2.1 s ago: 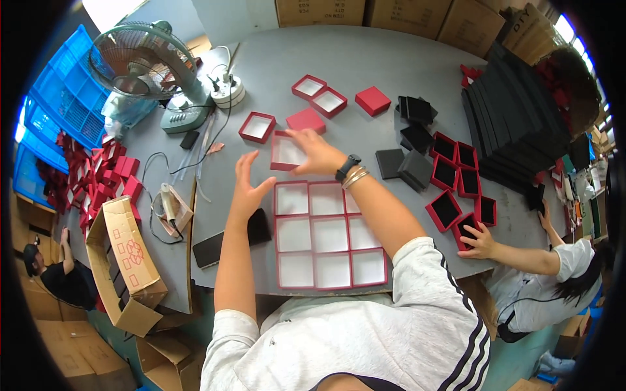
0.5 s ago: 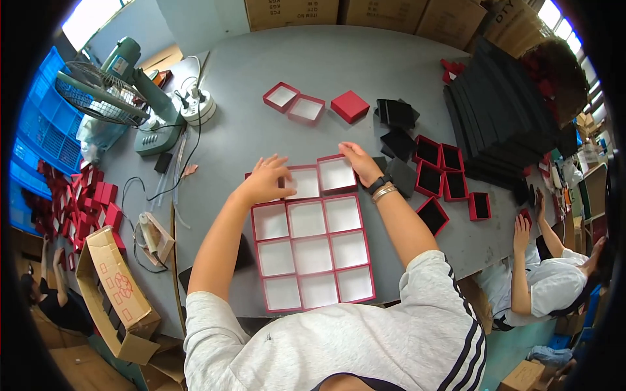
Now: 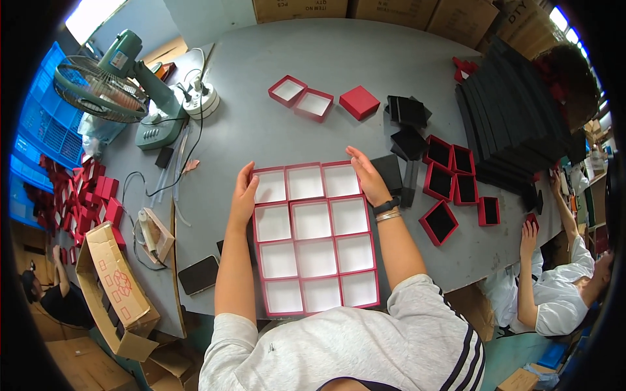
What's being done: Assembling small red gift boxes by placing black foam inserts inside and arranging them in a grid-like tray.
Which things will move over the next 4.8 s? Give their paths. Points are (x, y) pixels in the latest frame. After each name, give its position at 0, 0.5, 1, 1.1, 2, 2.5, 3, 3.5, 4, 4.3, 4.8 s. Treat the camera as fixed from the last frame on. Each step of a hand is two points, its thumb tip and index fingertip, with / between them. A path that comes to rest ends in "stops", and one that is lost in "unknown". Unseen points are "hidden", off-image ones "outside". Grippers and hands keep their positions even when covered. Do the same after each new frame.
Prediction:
red box with white interior: (359, 102) (359, 102) (359, 102) (359, 102) (359, 102) (359, 102) (359, 102) (359, 102) (359, 102) (356, 99) (349, 111)
left hand: (255, 176)/(252, 163) (261, 182)/(257, 171) (265, 183)/(262, 174) (263, 183)/(260, 173) (305, 312)/(269, 286) (322, 317)/(297, 292) (241, 190)/(230, 175) (250, 176)/(251, 166) (229, 179)/(234, 170) (273, 147)/(263, 114) (287, 121)/(286, 111)
right hand: (353, 158)/(346, 149) (348, 163)/(342, 157) (344, 167)/(340, 161) (349, 163)/(343, 158) (301, 165)/(302, 159) (308, 160)/(310, 150) (367, 186)/(366, 171) (358, 190)/(355, 175) (347, 114)/(355, 94) (345, 118)/(347, 93) (353, 102)/(348, 106)

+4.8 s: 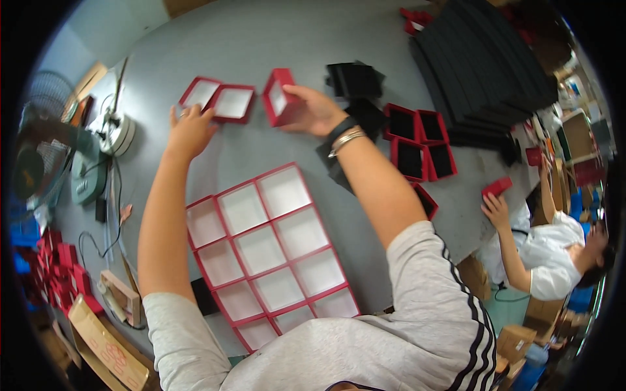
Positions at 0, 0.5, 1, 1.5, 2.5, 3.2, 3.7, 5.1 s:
red box with white interior: (200, 95) (194, 163) (189, 178) stops
red box with white interior: (232, 103) (233, 150) (226, 162) stops
red box with white interior: (282, 97) (271, 126) (264, 137) (268, 143) stops
black foam insert: hidden hidden hidden hidden hidden (189, 277) (202, 171) (195, 174)
black foam insert: (362, 177) (362, 177) (362, 177) (362, 177) (371, 184) (329, 256) (229, 162) (224, 165)
left hand: (212, 127)/(209, 115) (225, 175)/(219, 175) (218, 190)/(217, 185) (222, 195)/(221, 190) (223, 354)/(216, 345) (228, 287)/(170, 260) (220, 190)/(196, 150) (203, 184)/(191, 162)
right hand: (283, 87)/(280, 90) (277, 136)/(283, 127) (277, 160)/(281, 126) (272, 168)/(264, 166) (352, 210)/(351, 171) (333, 259)/(329, 224) (228, 154)/(233, 128) (225, 189)/(224, 159)

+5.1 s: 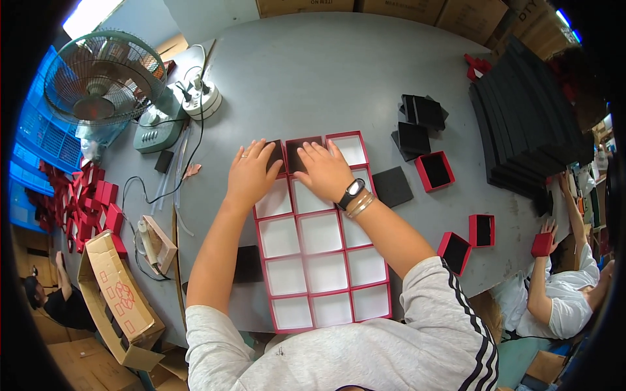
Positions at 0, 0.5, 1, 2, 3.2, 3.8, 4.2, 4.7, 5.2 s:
black foam insert: (414, 138) (414, 138) (414, 138) (348, 143) (342, 152) (339, 152) (341, 144) (336, 154) (344, 152)
left hand: (277, 165)/(271, 144) (277, 172)/(274, 157) (271, 176)/(266, 176) (254, 278)/(255, 276) (260, 279)/(257, 277) (224, 287)/(229, 280) (226, 286)/(233, 280) (243, 269)/(219, 259) (250, 267)/(222, 244)
right hand: (297, 175)/(302, 149) (303, 181)/(308, 168) (305, 176)/(304, 172) (356, 161)/(338, 148) (359, 154)/(336, 152) (356, 158)/(339, 152) (348, 173)/(335, 157) (340, 157)/(338, 140) (457, 252)/(461, 242)

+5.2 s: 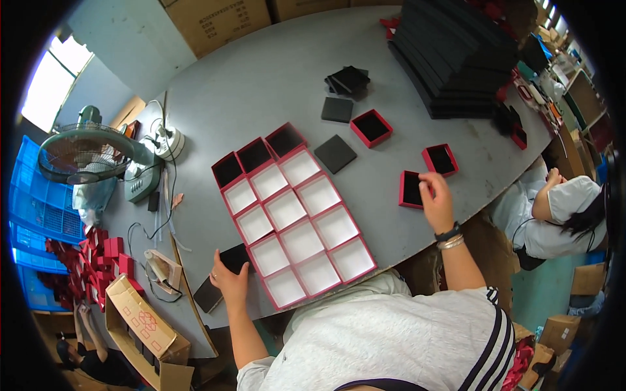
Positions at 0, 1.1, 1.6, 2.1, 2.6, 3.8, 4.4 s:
black foam insert: (236, 259) (246, 193) (241, 192) stops
stack of black foam inserts: (347, 81) (347, 81) (347, 81) (347, 81) (347, 81) (321, 222) (340, 222)
black foam insert: hidden hidden hidden hidden hidden (297, 229) (257, 222)
left hand: (246, 264)/(218, 251) (246, 198)/(232, 183) (263, 201)/(250, 186) (250, 208)/(245, 202) (248, 212)/(242, 213) (298, 247)/(277, 226) (250, 223)/(234, 219)
right hand: (418, 187)/(418, 177) (395, 226)/(397, 213) (396, 225)/(398, 212) (395, 225)/(397, 213) (382, 205)/(379, 195) (328, 243)/(308, 211) (338, 238)/(329, 203)

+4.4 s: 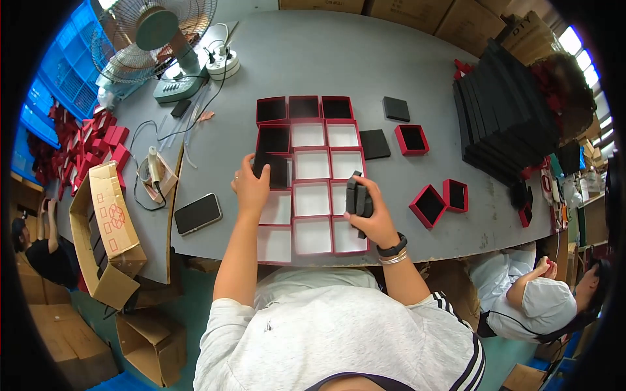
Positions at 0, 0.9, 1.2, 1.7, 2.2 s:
stack of black foam inserts: (358, 199) (341, 205) (343, 203) stops
left hand: (267, 167)/(252, 157) (271, 187)/(270, 178) (274, 195)/(275, 186) (280, 196)/(278, 180) (277, 193)/(280, 175)
right hand: (347, 215)/(354, 178) (333, 223)/(338, 184) stops

